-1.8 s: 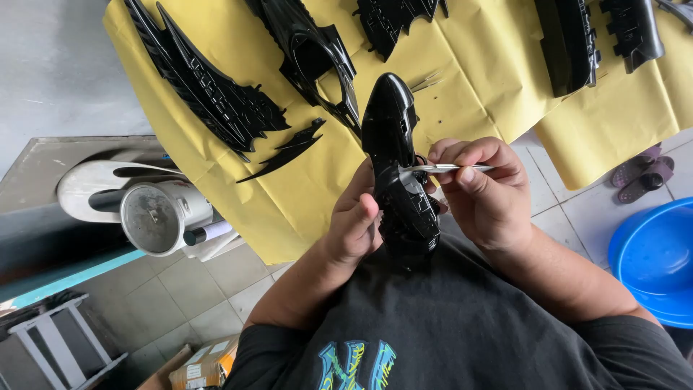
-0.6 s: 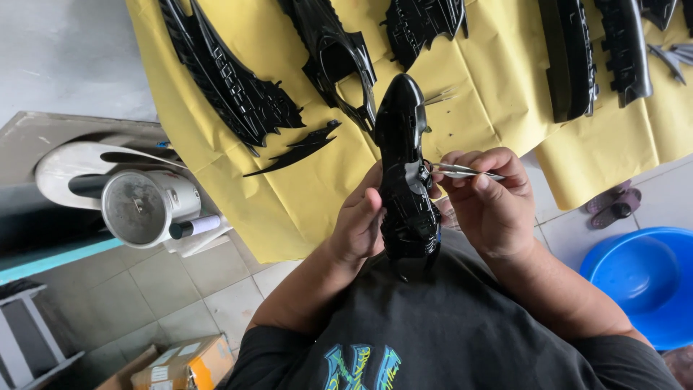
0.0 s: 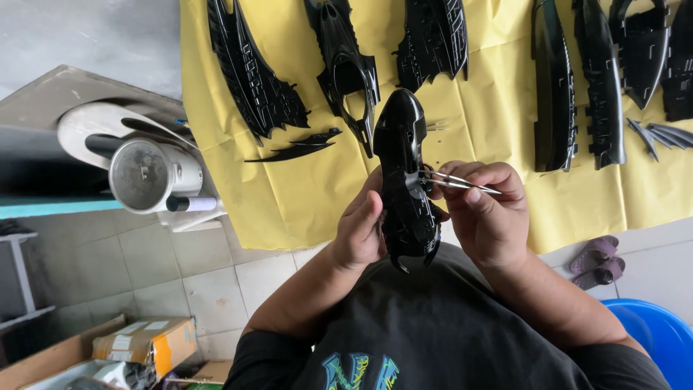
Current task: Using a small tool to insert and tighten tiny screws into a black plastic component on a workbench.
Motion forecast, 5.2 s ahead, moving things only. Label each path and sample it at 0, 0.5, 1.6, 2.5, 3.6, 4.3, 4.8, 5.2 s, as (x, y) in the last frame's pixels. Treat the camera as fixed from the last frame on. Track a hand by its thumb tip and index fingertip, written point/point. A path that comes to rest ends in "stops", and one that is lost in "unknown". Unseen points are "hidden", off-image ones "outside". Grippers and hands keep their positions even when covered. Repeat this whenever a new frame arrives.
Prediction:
glossy black plastic model body: (405, 180) (421, 191) (432, 213) (393, 205) (375, 199) stops
metal tweezers: (460, 183) (472, 184) (483, 200) (448, 196) (437, 197) stops
left hand: (380, 195)/(412, 153) (401, 210)/(426, 164) (414, 236)/(432, 183) (375, 225)/(395, 172) (349, 221)/(386, 177) (350, 223)/(385, 183) stops
right hand: (469, 196)/(471, 183) (481, 193)/(481, 181) (495, 211)/(493, 199) (459, 206)/(458, 193) (439, 207)/(445, 197) stops

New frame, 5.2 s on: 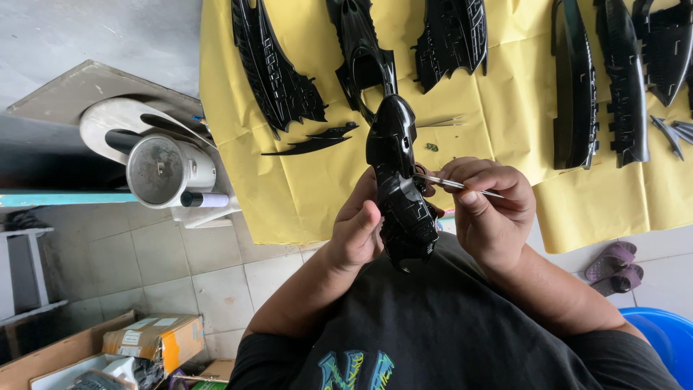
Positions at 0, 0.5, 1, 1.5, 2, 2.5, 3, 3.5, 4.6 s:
glossy black plastic model body: (397, 182) (392, 180) (408, 182) (423, 185) (429, 181) (427, 179) (426, 179) stops
metal tweezers: (458, 186) (464, 189) (465, 170) (465, 152) hidden hidden hidden hidden hidden
left hand: (372, 207)/(408, 168) (367, 205)/(408, 167) (378, 200)/(421, 171) (395, 203)/(434, 176) (403, 202)/(436, 170) (399, 200)/(426, 168) (395, 197)/(428, 169) (392, 198)/(420, 167) (395, 196)/(428, 163)
right hand: (462, 194)/(469, 187) (474, 202)/(477, 189) (504, 160)/(500, 163) (430, 188)/(438, 170) (433, 181)/(438, 165) (434, 180)/(437, 159) (434, 178)/(435, 154) stops

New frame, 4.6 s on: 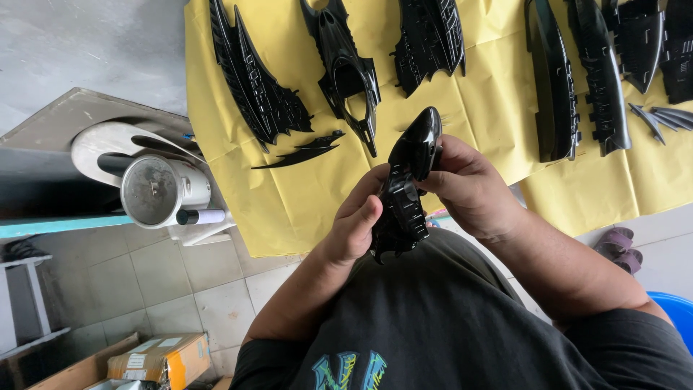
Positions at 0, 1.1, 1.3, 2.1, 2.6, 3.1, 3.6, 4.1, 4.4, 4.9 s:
glossy black plastic model body: (404, 182) (384, 170) (380, 168) (406, 174) (379, 165) (386, 170) (381, 161) (410, 166) (408, 169) (403, 171)
metal tweezers: hidden hidden hidden hidden (522, 173) (521, 174) (512, 163) (478, 148) (461, 146) (448, 145)
left hand: (378, 203)/(408, 168) (351, 183)/(403, 157) (349, 175)/(403, 156) (378, 185)/(419, 163) (351, 165)/(395, 152) (372, 171)/(408, 170) (358, 177)/(405, 159) (390, 199)/(430, 156) (388, 203)/(425, 164) (383, 201)/(415, 165)
right hand: (416, 177)/(412, 160) (451, 151)/(452, 152) (468, 146)/(465, 144) (451, 189)/(430, 180) (526, 160)/(514, 160) (531, 158)/(513, 159) (550, 139)/(527, 147) (503, 151)/(496, 139) (486, 145)/(476, 139) (474, 148)/(466, 139)

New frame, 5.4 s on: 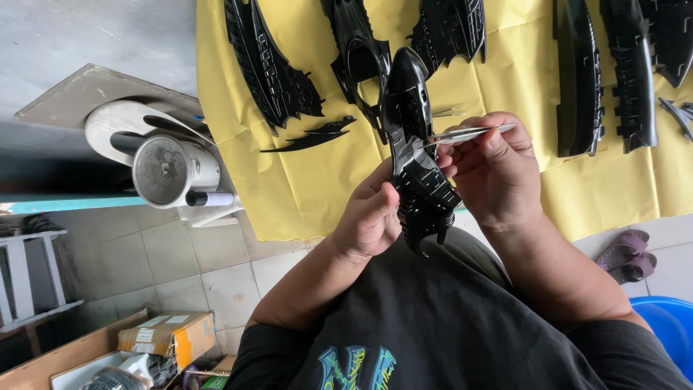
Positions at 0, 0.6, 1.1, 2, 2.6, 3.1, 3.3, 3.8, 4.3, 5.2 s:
metal tweezers: (466, 134) (461, 139) (462, 140) (464, 149) stops
left hand: (391, 184)/(426, 148) (391, 187)/(423, 151) (390, 188)/(422, 150) (391, 193)/(423, 153) (396, 188)/(423, 152) (390, 189)/(425, 155) (390, 191)/(422, 157) (392, 194)/(425, 161) (397, 194)/(426, 153) (394, 200)/(425, 161)
right hand: (493, 140)/(486, 131) (490, 144)/(484, 135) (492, 146)/(485, 137) (491, 155)/(486, 144) (485, 153)/(480, 144) (488, 155)/(481, 144) stops

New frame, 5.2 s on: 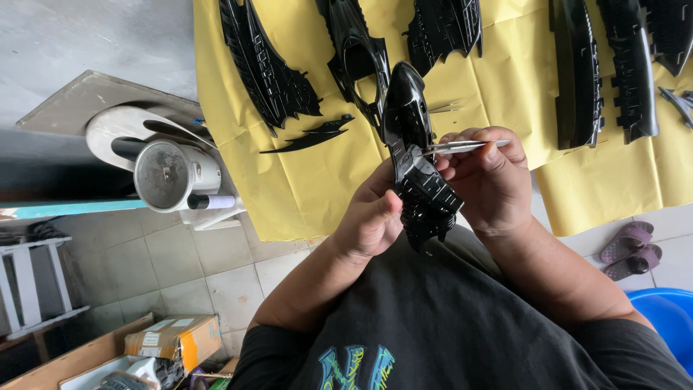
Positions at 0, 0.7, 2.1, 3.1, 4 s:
left hand: (393, 196)/(423, 156) (395, 197)/(424, 154) (398, 190)/(428, 150) (398, 182)/(429, 144) (396, 182)/(426, 141)

